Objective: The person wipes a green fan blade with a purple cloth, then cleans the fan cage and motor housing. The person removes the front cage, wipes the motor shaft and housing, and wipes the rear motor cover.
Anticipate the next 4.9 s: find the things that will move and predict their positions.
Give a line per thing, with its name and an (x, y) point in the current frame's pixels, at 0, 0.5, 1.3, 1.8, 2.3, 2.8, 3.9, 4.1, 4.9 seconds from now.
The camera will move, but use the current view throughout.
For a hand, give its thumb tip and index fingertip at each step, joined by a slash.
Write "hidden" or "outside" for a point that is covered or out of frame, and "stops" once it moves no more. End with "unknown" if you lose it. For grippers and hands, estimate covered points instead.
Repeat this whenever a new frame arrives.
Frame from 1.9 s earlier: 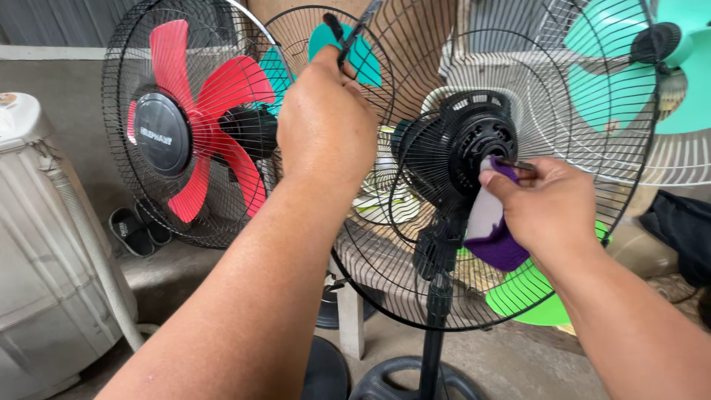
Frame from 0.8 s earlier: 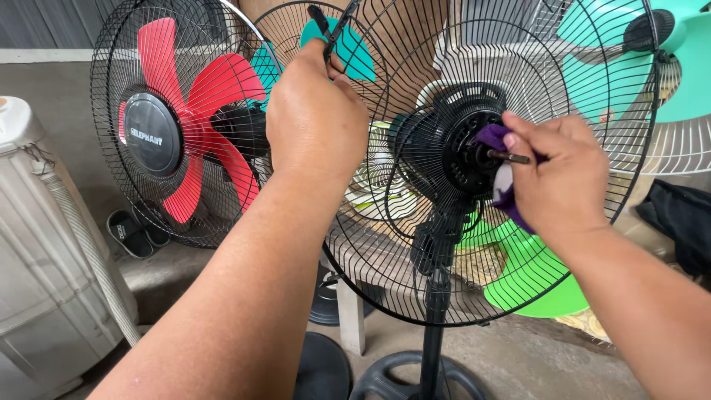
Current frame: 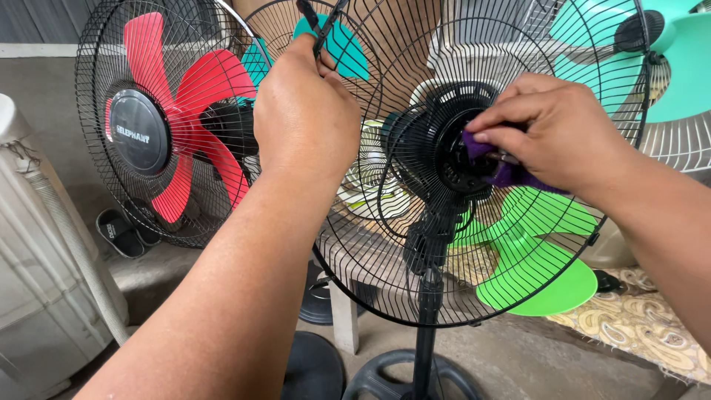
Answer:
purple and white cloth: (503, 164) (482, 206) (472, 85) (459, 152) (448, 56) (485, 204) (431, 134) (472, 162) (521, 183)
black stand fan without blades: (442, 148) (441, 150) (421, 147) (423, 155) (428, 158) (443, 151) (462, 133) (439, 151) (448, 151)
right hand: (484, 140)/(477, 126) (499, 151)/(500, 146) (444, 142)/(492, 86) (453, 188)/(448, 159) (448, 93)/(458, 52) (510, 221)/(494, 191) (424, 160)/(422, 127) (470, 201)/(475, 153) (521, 210)/(525, 167)

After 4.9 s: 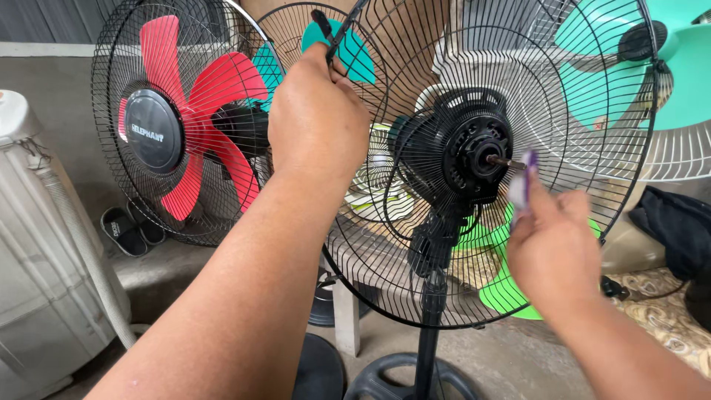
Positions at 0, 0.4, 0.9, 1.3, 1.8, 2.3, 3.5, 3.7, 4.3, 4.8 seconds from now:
purple and white cloth: (523, 187) (489, 190) (511, 159) (493, 161) (512, 173) (552, 164) (388, 96) (361, 179) (354, 174) (471, 263)
black stand fan without blades: (453, 153) (448, 152) (448, 154) (449, 155) (450, 152) (457, 153) (485, 149) (458, 152) (467, 149) (456, 152)
left hand: (338, 84)/(333, 74) (338, 86)/(333, 73) (338, 83)/(332, 64) (337, 78)/(335, 74) (336, 75)/(334, 73) (336, 76)/(334, 71) (338, 34)/(338, 74) (333, 37)/(337, 75) (330, 44)/(352, 80) (325, 50)/(345, 88)
right hand: (523, 213)/(527, 170) (482, 221)/(489, 180) (485, 186)/(497, 145) (475, 165)/(486, 152) (490, 155)/(503, 150) (514, 144)/(526, 145) (402, 143)/(397, 123) (378, 197)/(360, 165) (381, 164)/(371, 141) (481, 270)/(473, 248)

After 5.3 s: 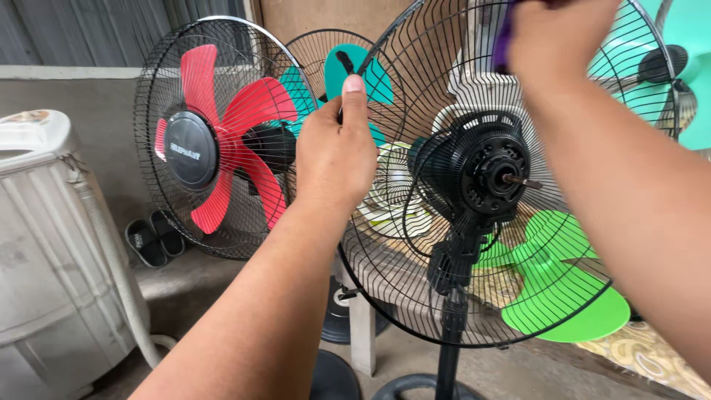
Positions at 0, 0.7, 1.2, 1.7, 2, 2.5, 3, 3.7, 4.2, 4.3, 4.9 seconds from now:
purple and white cloth: (503, 42) (386, 82) (436, 47) (470, 278) (610, 108) (542, 247) (374, 227) (552, 238) (564, 256) (560, 258) (557, 137)
black stand fan without blades: (472, 170) (434, 190) (446, 173) (472, 167) (468, 170) (462, 169) (471, 176) (475, 167) (490, 164) (492, 166) (470, 127)
left hand: (357, 78)/(366, 124) (361, 70)/(361, 95) (361, 67)/(371, 106) (357, 76)/(364, 113) (353, 75)/(360, 116) (360, 75)/(361, 110) (375, 75)/(370, 108) (428, 252)/(436, 248) (452, 256)/(450, 237) (470, 258)/(465, 233) (486, 217)/(444, 192)
right hand: (523, 2)/outside (397, 62)/(401, 60) (451, 9)/outside (477, 294)/(473, 270) (633, 123)/(629, 108) (552, 257)/(547, 248) (372, 232)/(372, 225) (558, 235)/(557, 225) (571, 251)/(566, 241) (569, 241)/(566, 236) (562, 116)/(561, 111)

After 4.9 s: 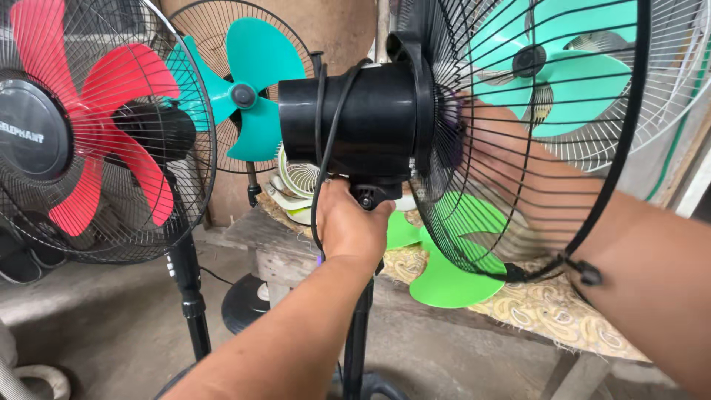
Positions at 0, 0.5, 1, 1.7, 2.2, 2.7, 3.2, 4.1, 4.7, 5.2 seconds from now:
purple and white cloth: (448, 131) (491, 190) (517, 29) (389, 135) (385, 118) (381, 124) (395, 122) (395, 166) (418, 106) (405, 64)
black stand fan without blades: (372, 120) (387, 167) (400, 170) (373, 179) (371, 178) (368, 178) (369, 179) (375, 179) (385, 180) (389, 182)
left hand: (390, 207)/(352, 185) (395, 237)/(365, 226) (355, 120)/(311, 123) (368, 147)/(321, 144) (365, 149)/(324, 143) (362, 148)/(326, 143) (362, 144)/(329, 146) (362, 145)/(331, 149) (363, 144)/(328, 147) (368, 148)/(332, 150)
right hand: (451, 112)/(450, 108) (545, 137)/(540, 134) (546, 45)/(540, 45) (400, 167)/(399, 138) (391, 157)/(397, 121) (390, 161)/(395, 128) (402, 150)/(399, 123) (391, 198)/(394, 164) (429, 142)/(416, 113) (407, 120)/(406, 100)

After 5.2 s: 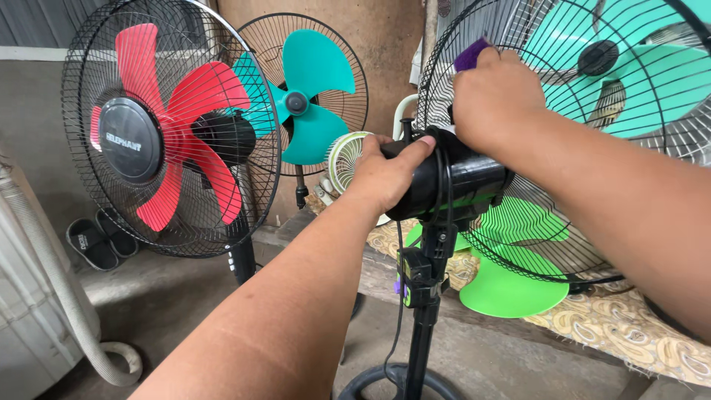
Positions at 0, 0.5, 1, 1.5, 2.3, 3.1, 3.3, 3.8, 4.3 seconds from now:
purple and white cloth: (471, 56) (476, 70) (430, 241) (423, 236) (464, 243) (577, 102) (523, 138) (535, 133) (577, 143)
black stand fan without blades: (450, 178) (451, 175) (454, 171) (453, 167) (454, 173) (460, 167) (462, 165) (464, 166) (469, 167)
left hand: (430, 143)/(390, 146) (433, 142)/(388, 139) (424, 143)/(388, 148) (411, 131)/(393, 146) (445, 273)/(459, 251) (465, 236)/(429, 223) (475, 241)/(439, 224) (482, 252)/(440, 223) (424, 200)/(400, 184)
right hand: (470, 114)/(470, 93) (481, 119)/(476, 99) (435, 249)/(448, 214) (434, 234)/(453, 217) (493, 217)/(480, 212) (619, 78)/(589, 85) (517, 182)/(522, 137) (521, 167)/(517, 155) (612, 109)/(596, 108)

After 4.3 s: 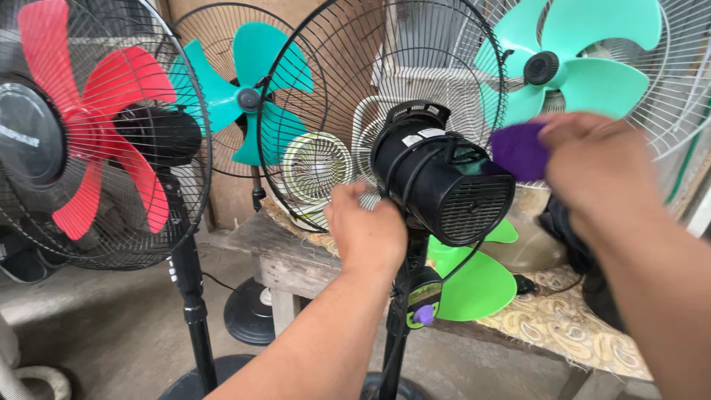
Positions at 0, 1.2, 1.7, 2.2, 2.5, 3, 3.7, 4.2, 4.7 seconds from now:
purple and white cloth: (520, 151) (414, 151) (375, 107) (382, 156) (406, 100) (368, 161) (355, 173) (392, 171) (391, 153)
black stand fan without blades: (424, 172) (421, 223) (421, 223) (436, 173) (447, 188) (442, 168) (432, 173) (431, 171) (445, 181)
left hand: (382, 205)/(359, 189) (348, 107)/(365, 112) (446, 103)/(453, 100) (387, 170)/(391, 154) (463, 105)/(463, 123) (410, 143)/(411, 135) (380, 158)/(390, 149) (368, 147)/(414, 146) (423, 152)/(408, 128)
right hand: (548, 121)/(535, 119) (488, 124)/(480, 128) (503, 78)/(496, 80) (467, 151)/(461, 133) (465, 148)/(462, 133) (471, 142)/(464, 125) (460, 147)/(454, 156) (461, 146)/(454, 154) (473, 150)/(465, 157)

